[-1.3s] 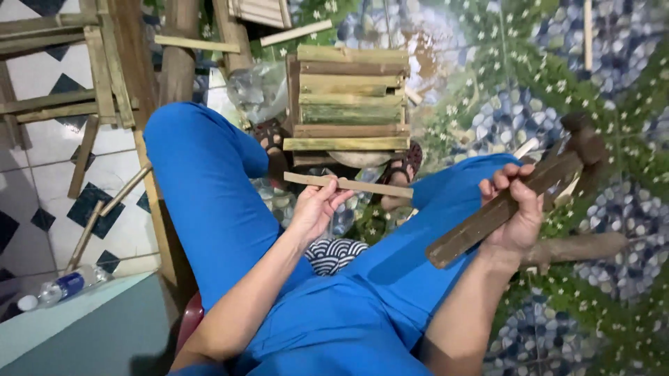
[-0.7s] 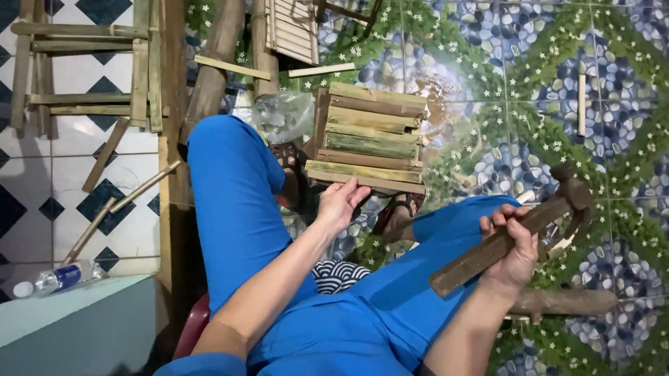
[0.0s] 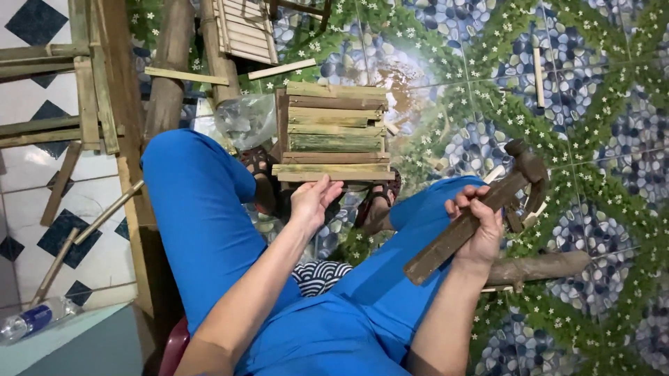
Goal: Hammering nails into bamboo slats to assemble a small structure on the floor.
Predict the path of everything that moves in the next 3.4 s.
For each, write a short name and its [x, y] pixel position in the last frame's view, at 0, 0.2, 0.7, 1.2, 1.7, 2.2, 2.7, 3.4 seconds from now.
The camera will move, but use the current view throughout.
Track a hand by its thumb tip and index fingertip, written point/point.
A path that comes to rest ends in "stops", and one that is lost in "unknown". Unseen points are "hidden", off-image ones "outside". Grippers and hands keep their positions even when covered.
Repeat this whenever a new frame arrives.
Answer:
claw hammer with wooden handle: [479, 214] [478, 214] [475, 212] [474, 212] [473, 210] [460, 207] [453, 205] [452, 205]
brown bamboo slat: [336, 176] [336, 177] [270, 204] [272, 211] [271, 224] [305, 171] [334, 182] [343, 174]
yellow-green bamboo slat: [331, 168] [331, 168] [331, 169] [335, 179] [308, 224] hidden hidden hidden
left hand: [325, 175]/[326, 182] [325, 175]/[326, 182] [276, 175]/[269, 178] [279, 186]/[280, 187] [282, 204]/[282, 202] [288, 156]/[303, 154] [322, 167]/[328, 169] [330, 172]/[331, 179]
right hand: [470, 202]/[480, 192] [470, 201]/[479, 192] [467, 200]/[475, 189] [464, 202]/[473, 191] [463, 200]/[471, 190] [446, 197]/[457, 186] [436, 198]/[449, 187] [436, 197]/[447, 185]

